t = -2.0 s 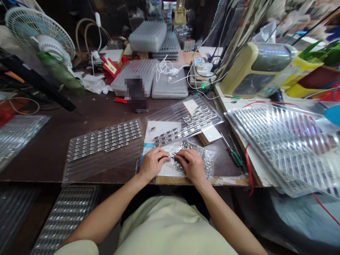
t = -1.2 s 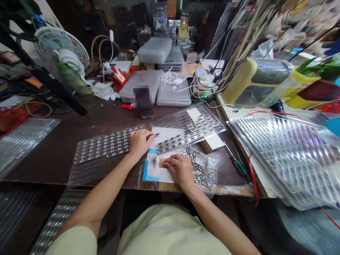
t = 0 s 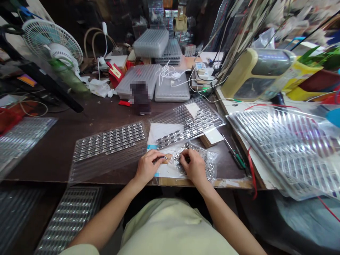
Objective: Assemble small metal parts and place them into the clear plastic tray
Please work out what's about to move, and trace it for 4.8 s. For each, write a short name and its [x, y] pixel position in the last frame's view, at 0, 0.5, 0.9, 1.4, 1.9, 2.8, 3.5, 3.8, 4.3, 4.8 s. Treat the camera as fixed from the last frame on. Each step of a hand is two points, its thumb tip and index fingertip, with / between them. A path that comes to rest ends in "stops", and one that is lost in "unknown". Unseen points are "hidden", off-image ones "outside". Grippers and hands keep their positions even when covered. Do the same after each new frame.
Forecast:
small silver metal clasp: [165, 157] [167, 158] [161, 155] [163, 156] [171, 157] [136, 143] hidden hidden hidden hidden
small silver metal clasp: hidden hidden hidden hidden hidden hidden [156, 141] [162, 154] [165, 159] [162, 155]
left hand: [164, 158]/[166, 156] [165, 159]/[168, 157] [160, 154]/[161, 152] [161, 155]/[162, 153] [171, 158]/[173, 155] [141, 140]/[140, 140] [156, 140]/[157, 138] [161, 157]/[162, 154] [166, 159]/[168, 156] [160, 154]/[161, 152]
right hand: [183, 155]/[182, 157] [177, 155]/[175, 155] [164, 158]/[163, 156] [179, 160]/[181, 152] [184, 154]/[181, 152] [164, 158]/[164, 158] [181, 157]/[180, 156] [182, 155]/[179, 153] [183, 155]/[180, 154] [164, 158]/[164, 157]

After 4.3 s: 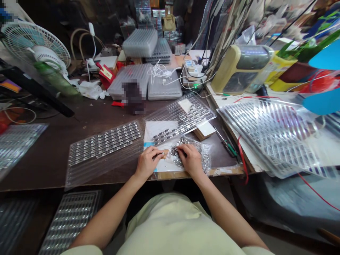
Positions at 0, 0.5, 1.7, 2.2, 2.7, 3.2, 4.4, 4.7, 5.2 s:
small silver metal clasp: [163, 154] [159, 151] [169, 153] [132, 141] hidden hidden hidden hidden hidden
small silver metal clasp: hidden hidden hidden hidden hidden [151, 142] [158, 150] [158, 150] [161, 148]
left hand: [163, 154]/[164, 152] [157, 149]/[158, 148] [169, 154]/[171, 152] [137, 139]/[136, 139] [156, 140]/[155, 139] [153, 144]/[152, 138] [157, 149]/[158, 148] [157, 149]/[158, 147] [161, 149]/[162, 147]
right hand: [179, 149]/[176, 148] [161, 153]/[161, 153] [180, 148]/[178, 148] [166, 154]/[167, 154] [160, 157]/[160, 156] [177, 154]/[180, 152] [164, 152]/[165, 153] [161, 153]/[160, 152] [178, 151]/[177, 150]

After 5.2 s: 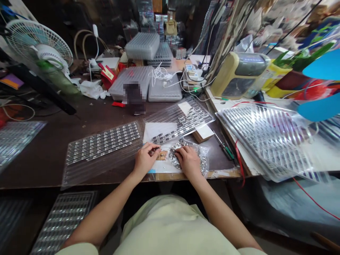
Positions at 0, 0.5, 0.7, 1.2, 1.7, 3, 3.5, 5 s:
small silver metal clasp: [160, 149] [168, 154] [168, 154] [130, 143] hidden hidden hidden hidden
left hand: [160, 150]/[161, 148] [167, 155]/[169, 153] [168, 156]/[170, 154] [135, 140]/[134, 140] [156, 137]/[156, 137] [162, 155]/[163, 154] [157, 151]/[158, 149] [164, 151]/[166, 150]
right hand: [176, 152]/[176, 152] [180, 151]/[177, 149] [180, 150]/[176, 147] [161, 155]/[162, 156] [160, 155]/[160, 153] [182, 149]/[178, 147] [160, 155]/[159, 154] [178, 150]/[175, 149]

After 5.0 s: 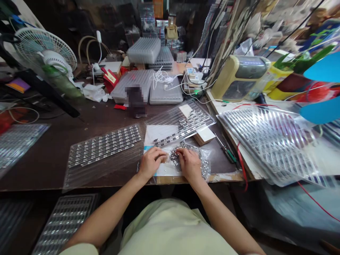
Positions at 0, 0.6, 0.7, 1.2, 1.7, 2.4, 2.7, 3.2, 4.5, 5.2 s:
small silver metal clasp: [168, 156] [140, 143] hidden hidden hidden hidden hidden hidden hidden hidden
small silver metal clasp: hidden hidden hidden [153, 149] [163, 157] [158, 154] [159, 152] [169, 156] hidden hidden
left hand: [164, 154]/[166, 152] [146, 141]/[147, 141] [154, 140]/[154, 141] [152, 150]/[156, 147] [162, 158]/[164, 156] [157, 153]/[158, 151] [157, 153]/[159, 151] [168, 157]/[170, 155] [154, 141]/[154, 141] [145, 148]/[147, 145]
right hand: [178, 152]/[176, 151] [161, 157]/[160, 156] [161, 157]/[159, 156] [178, 154]/[176, 153] [181, 151]/[177, 148] [160, 157]/[160, 156] [172, 155]/[172, 149] [180, 153]/[177, 151] [161, 157]/[160, 156] [167, 151]/[168, 154]

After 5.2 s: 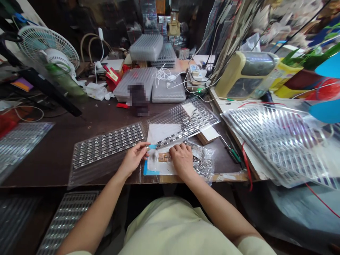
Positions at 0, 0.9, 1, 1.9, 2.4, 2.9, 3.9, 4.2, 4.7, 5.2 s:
small silver metal clasp: [148, 146] [166, 156] [166, 156] [168, 152] [172, 156] [144, 143] hidden hidden hidden hidden
small silver metal clasp: hidden hidden hidden hidden hidden hidden [156, 140] [149, 145] [165, 156] [166, 155]
left hand: [148, 147]/[150, 144] [165, 157]/[167, 155] [164, 156]/[166, 154] [168, 153]/[169, 151] [171, 157]/[172, 155] [152, 142]/[151, 141] [154, 139]/[154, 140] [149, 144]/[152, 141] [167, 157]/[167, 154] [166, 157]/[167, 155]
right hand: [170, 150]/[171, 153] [175, 154]/[174, 154] [171, 154]/[172, 155] [177, 153]/[176, 154] [178, 153]/[176, 153] [165, 157]/[166, 157] [173, 154]/[172, 149] [179, 155]/[179, 156] [182, 153]/[177, 151] [174, 154]/[173, 155]

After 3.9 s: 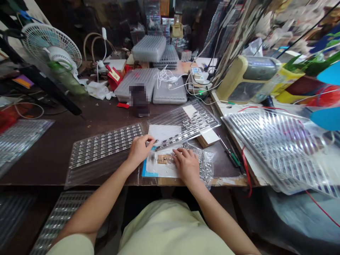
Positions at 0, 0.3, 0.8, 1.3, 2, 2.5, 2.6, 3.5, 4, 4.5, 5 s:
small silver metal clasp: [156, 141] [149, 146] [165, 158] [166, 157] [167, 154] [171, 158] [172, 158] [125, 152] stops
small silver metal clasp: hidden hidden hidden hidden hidden hidden hidden hidden [158, 153] [165, 158] [162, 155]
left hand: [154, 140]/[154, 141] [149, 146]/[151, 142] [166, 159]/[167, 156] [166, 159]/[166, 156] [167, 156]/[168, 153] [170, 159]/[172, 157] [171, 160]/[172, 158] [159, 143]/[159, 144] [157, 155]/[159, 152] [165, 159]/[167, 156] [160, 154]/[162, 152]
right hand: [172, 156]/[172, 151] [179, 157]/[179, 158] [181, 155]/[177, 154] [173, 157]/[173, 157] [179, 158]/[179, 157] [182, 155]/[178, 154] [182, 155]/[178, 154] [167, 157]/[165, 154] [178, 157]/[178, 157] [181, 157]/[177, 155] [164, 157]/[164, 157]

